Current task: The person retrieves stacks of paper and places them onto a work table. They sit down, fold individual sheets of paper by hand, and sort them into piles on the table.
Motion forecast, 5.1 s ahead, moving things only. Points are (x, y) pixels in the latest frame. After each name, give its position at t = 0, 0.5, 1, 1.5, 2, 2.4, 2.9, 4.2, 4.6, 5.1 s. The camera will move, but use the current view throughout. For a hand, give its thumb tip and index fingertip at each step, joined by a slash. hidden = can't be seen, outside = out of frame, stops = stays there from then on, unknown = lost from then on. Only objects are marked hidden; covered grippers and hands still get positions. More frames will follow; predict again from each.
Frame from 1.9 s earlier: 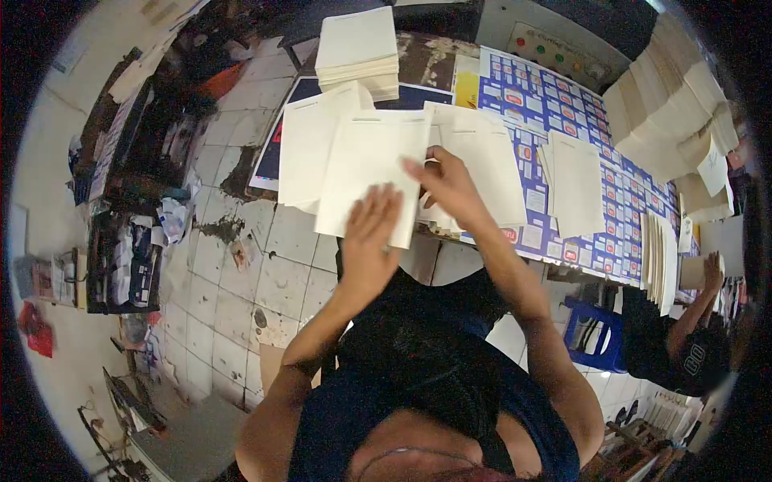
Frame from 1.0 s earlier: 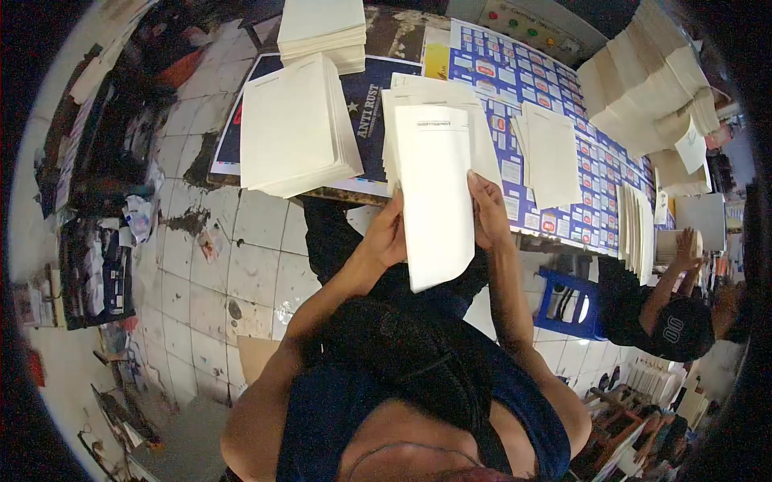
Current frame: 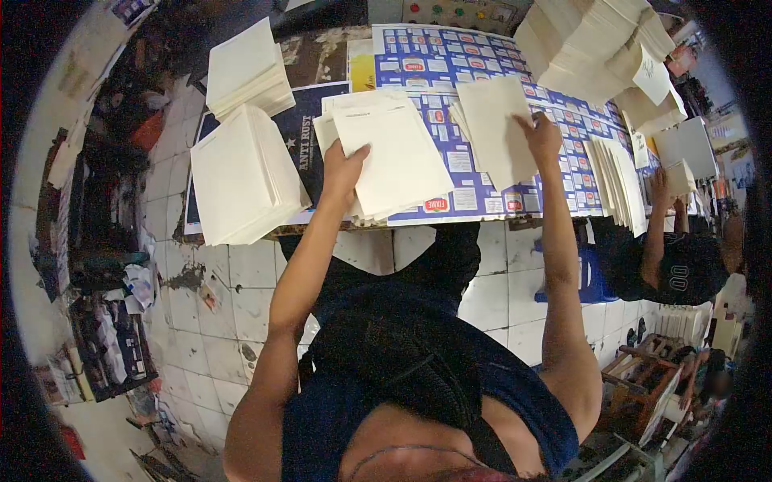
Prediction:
thin bunch of cream printed sheets: (388, 154) (350, 160) (350, 160) hidden hidden hidden hidden hidden hidden hidden
thin bunch of cream printed sheets: (232, 175) (228, 174) (292, 176) (367, 207) (341, 203) (390, 186) (389, 157) hidden (347, 119) (347, 119)
cream printed sheet: hidden hidden hidden (365, 205) (388, 204) (402, 182) (491, 116) (484, 132) stops
thin bunch of cream printed sheets: hidden hidden (231, 177) (231, 177) (231, 177) (231, 177) (231, 177) (349, 179) (362, 209) (371, 201)
cream printed sheet: hidden hidden hidden hidden hidden hidden hidden hidden (397, 200) (380, 195)
left hand: (371, 146)/(363, 139) (275, 218)/(227, 177) (279, 254)/(235, 226) (315, 221)/(333, 213) (338, 210)/(343, 199) (365, 182)/(369, 178) (364, 141)/(358, 136) (308, 230)/(294, 203) (347, 221)/(362, 211) (353, 208)/(356, 203)
right hand: (518, 117)/(534, 117) (471, 100)/(488, 85) (302, 185)/(306, 169) (407, 175)/(393, 177) (410, 176)/(404, 186) (451, 171)/(450, 177) (514, 108)/(530, 120) (379, 176)/(385, 173) (417, 182)/(409, 191) (429, 176)/(425, 187)

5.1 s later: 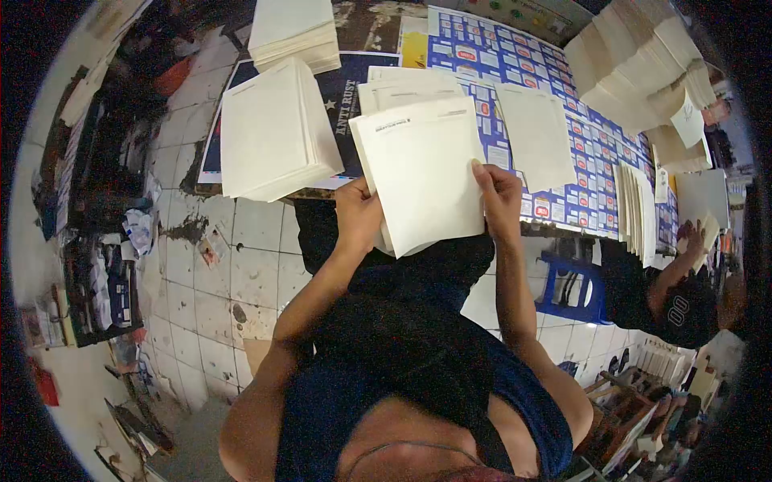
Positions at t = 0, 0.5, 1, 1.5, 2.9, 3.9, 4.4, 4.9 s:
thin bunch of cream printed sheets: (413, 178) (436, 125) (423, 137) (423, 137) (423, 137) hidden hidden hidden
cream printed sheet: (426, 175) (534, 111) (534, 135) (530, 135) (530, 135) hidden hidden hidden
thin bunch of cream printed sheets: (263, 130) (263, 130) (263, 130) (324, 158) (409, 173) (439, 136) (399, 112) (399, 112)
cream printed sheet: hidden hidden hidden hidden (415, 172) (536, 135) stops
thin bunch of cream printed sheets: hidden hidden hidden (259, 132) (259, 132) (259, 132) (277, 133) (331, 166)
left hand: (395, 182)/(397, 178) (408, 116)/(406, 116) (345, 159)/(304, 109) (362, 224)/(351, 178) (387, 184)/(389, 177) (401, 145)/(380, 127) (313, 193)/(307, 165) (304, 209)/(284, 185)
right hand: (477, 165)/(469, 175) (572, 113)/(572, 119) (556, 111)/(576, 106) (353, 137)/(358, 133) (466, 164)/(460, 181) (552, 125)/(572, 122) (428, 113)/(428, 100) (380, 176)/(382, 161)

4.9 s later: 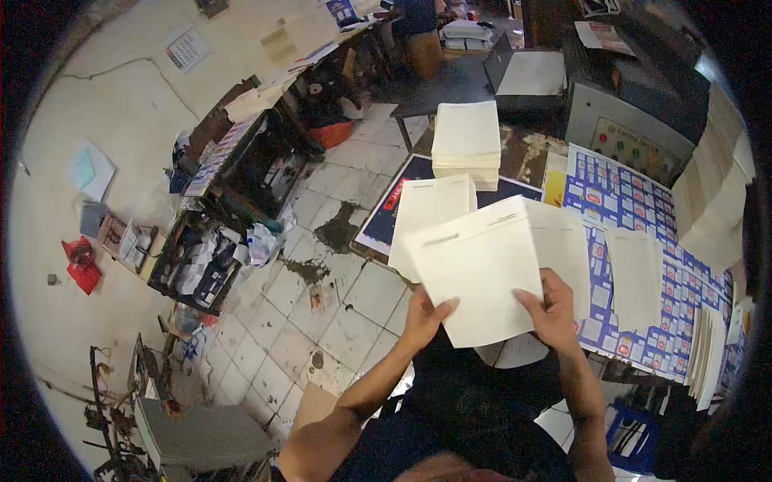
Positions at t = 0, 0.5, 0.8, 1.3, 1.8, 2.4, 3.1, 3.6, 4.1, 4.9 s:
thin bunch of cream printed sheets: (479, 272) (520, 277) (489, 271) (540, 268) (561, 272) (549, 223) (549, 223) (549, 223) hidden hidden
cream printed sheet: hidden (529, 276) (530, 279) (578, 268) (635, 282) (627, 279) (627, 279) (627, 279) (627, 279) hidden
thin bunch of cream printed sheets: (428, 211) (428, 211) (428, 211) (428, 211) (428, 211) (466, 254) (530, 294) (497, 291) (534, 268) (556, 277)
cream printed sheet: hidden hidden hidden hidden hidden hidden (532, 294) (536, 300) (591, 274) (630, 275)
cream printed sheet: hidden hidden hidden hidden hidden hidden (438, 228) (438, 228) (438, 228) (400, 204)
left hand: (453, 297)/(443, 275) (487, 286)/(505, 291) (499, 284)/(510, 281) (537, 274)/(540, 275) (540, 276)/(530, 264) (469, 305)/(478, 275) (502, 299)/(514, 297) (508, 294)/(517, 294) (540, 278)/(542, 279) (458, 275)/(451, 231)
right hand: (517, 290)/(520, 280) (561, 284)/(552, 292) (563, 286)/(551, 286) (619, 283)/(613, 286) (650, 277)/(670, 266) (518, 258)/(514, 252) (559, 293)/(558, 297) (567, 290)/(555, 294) (631, 281)/(624, 284) (634, 251)/(648, 241)

